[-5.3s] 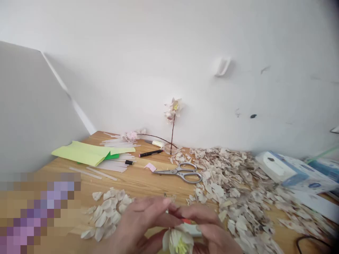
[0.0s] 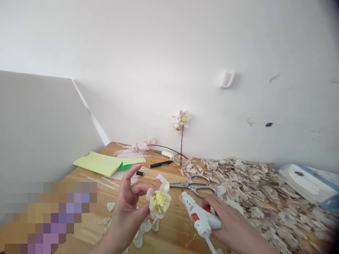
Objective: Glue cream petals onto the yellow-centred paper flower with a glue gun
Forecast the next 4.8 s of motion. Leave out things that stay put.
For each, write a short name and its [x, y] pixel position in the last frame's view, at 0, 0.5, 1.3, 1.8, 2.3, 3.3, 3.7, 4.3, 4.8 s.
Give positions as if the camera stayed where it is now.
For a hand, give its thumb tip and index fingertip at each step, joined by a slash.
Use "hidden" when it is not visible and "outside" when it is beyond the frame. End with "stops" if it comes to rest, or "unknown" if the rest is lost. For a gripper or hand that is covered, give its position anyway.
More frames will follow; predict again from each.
yellow-centred paper flower head: [159, 201] [159, 192] [176, 213] outside outside [185, 239] [184, 234] [140, 187] [123, 192]
white glue gun with red trigger: [201, 218] [184, 240] [187, 247] [187, 247] [187, 247] [187, 247] [187, 247] [187, 247] [180, 248]
left hand: [158, 196]/[139, 166] [159, 197]/[141, 170] [179, 219]/[160, 184] [175, 249]/[162, 224] [172, 246]/[165, 227] [180, 233]/[165, 204] [179, 230]/[161, 200] [141, 194]/[127, 176] [121, 198]/[108, 185]
right hand: [210, 222]/[205, 215] outside/[190, 236] [182, 226]/[189, 206] outside/[194, 218] outside/[201, 219] [200, 247]/[197, 208] [202, 240]/[201, 202] [198, 242]/[190, 216] outside/[188, 234]

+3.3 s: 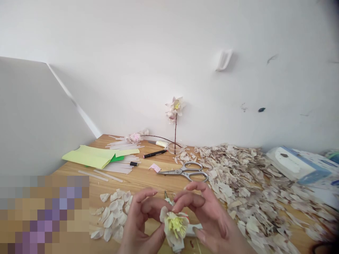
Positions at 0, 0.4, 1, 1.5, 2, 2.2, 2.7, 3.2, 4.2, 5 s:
yellow-centred paper flower head: [175, 225] [174, 219] [130, 178] [113, 184] [109, 184] [110, 183] [115, 187] [120, 192] [133, 221] [106, 184]
white glue gun with red trigger: [180, 230] [180, 230] [180, 230] [173, 230] [172, 227] stops
cream petal: hidden hidden hidden hidden hidden hidden hidden [151, 209] [161, 214] [159, 221]
left hand: [170, 220]/[155, 193] [169, 217]/[152, 189] [131, 185]/[116, 168] [112, 190]/[97, 178] [107, 190]/[93, 179] [108, 190]/[93, 179] [112, 195]/[99, 181] [118, 199]/[106, 184] [130, 221]/[122, 199] [108, 190]/[95, 176]
right hand: [190, 232]/[188, 194] [192, 224]/[191, 188] [189, 224]/[182, 201] [194, 238]/[181, 217] [196, 223]/[184, 205] [166, 205]/[162, 197] [146, 203]/[142, 197] [155, 205]/[149, 205] [165, 210]/[158, 210] [162, 214]/[162, 211]

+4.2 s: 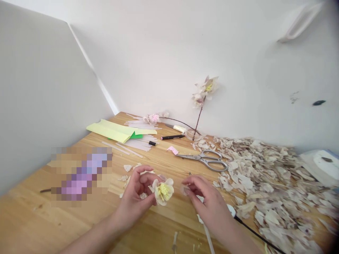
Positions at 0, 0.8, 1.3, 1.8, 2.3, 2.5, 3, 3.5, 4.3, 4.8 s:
yellow-centred paper flower head: [163, 191] [134, 155] [135, 157] [138, 158] [129, 152] [130, 152] [151, 171] [168, 209] [164, 189] [171, 166]
cream petal: [185, 190] [182, 195] [167, 193] hidden hidden hidden hidden hidden hidden hidden
cream petal: hidden hidden hidden hidden hidden [148, 178] [171, 195] [182, 200] [172, 203] [172, 203]
left hand: [159, 191]/[152, 171] [137, 161]/[124, 147] [138, 163]/[124, 148] [139, 164]/[127, 149] [131, 158]/[116, 146] [132, 158]/[118, 147] [148, 174]/[138, 158] [160, 204]/[160, 189] [165, 195]/[154, 173] [163, 169]/[167, 155]
right hand: [189, 188]/[182, 187] [185, 190]/[186, 187] [170, 186]/[164, 189] [148, 193]/[141, 191] [139, 188]/[134, 184] [146, 181]/[151, 174] [178, 202]/[173, 208] [189, 202]/[186, 196] [199, 189]/[196, 182] [227, 211]/[206, 193]

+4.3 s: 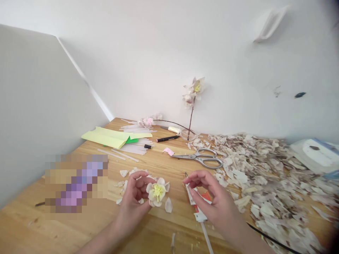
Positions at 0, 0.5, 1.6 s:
yellow-centred paper flower head: [158, 192] [166, 168] [164, 169]
left hand: [159, 198]/[147, 177] [159, 171]/[161, 158] [161, 201]/[173, 199]
right hand: [192, 188]/[188, 182] [222, 208]/[201, 192] [222, 209]/[204, 192]

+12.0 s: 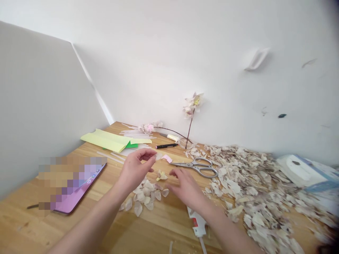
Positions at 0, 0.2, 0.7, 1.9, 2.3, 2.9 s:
yellow-centred paper flower head: [162, 176] [162, 178] [174, 189] [175, 203] [190, 198] [196, 223]
cream petal: [159, 156] [159, 156] [168, 163] [183, 178] [170, 164] [186, 199]
left hand: [159, 157]/[159, 155] [159, 157]/[159, 154] [167, 168]/[167, 167] [179, 177]/[177, 176] [169, 162]/[164, 155] [179, 199]/[193, 199]
right hand: [170, 183]/[170, 177] [164, 180]/[164, 176] [183, 194]/[178, 196] [181, 200]/[178, 197] [189, 196]/[193, 187] [202, 204]/[207, 201]

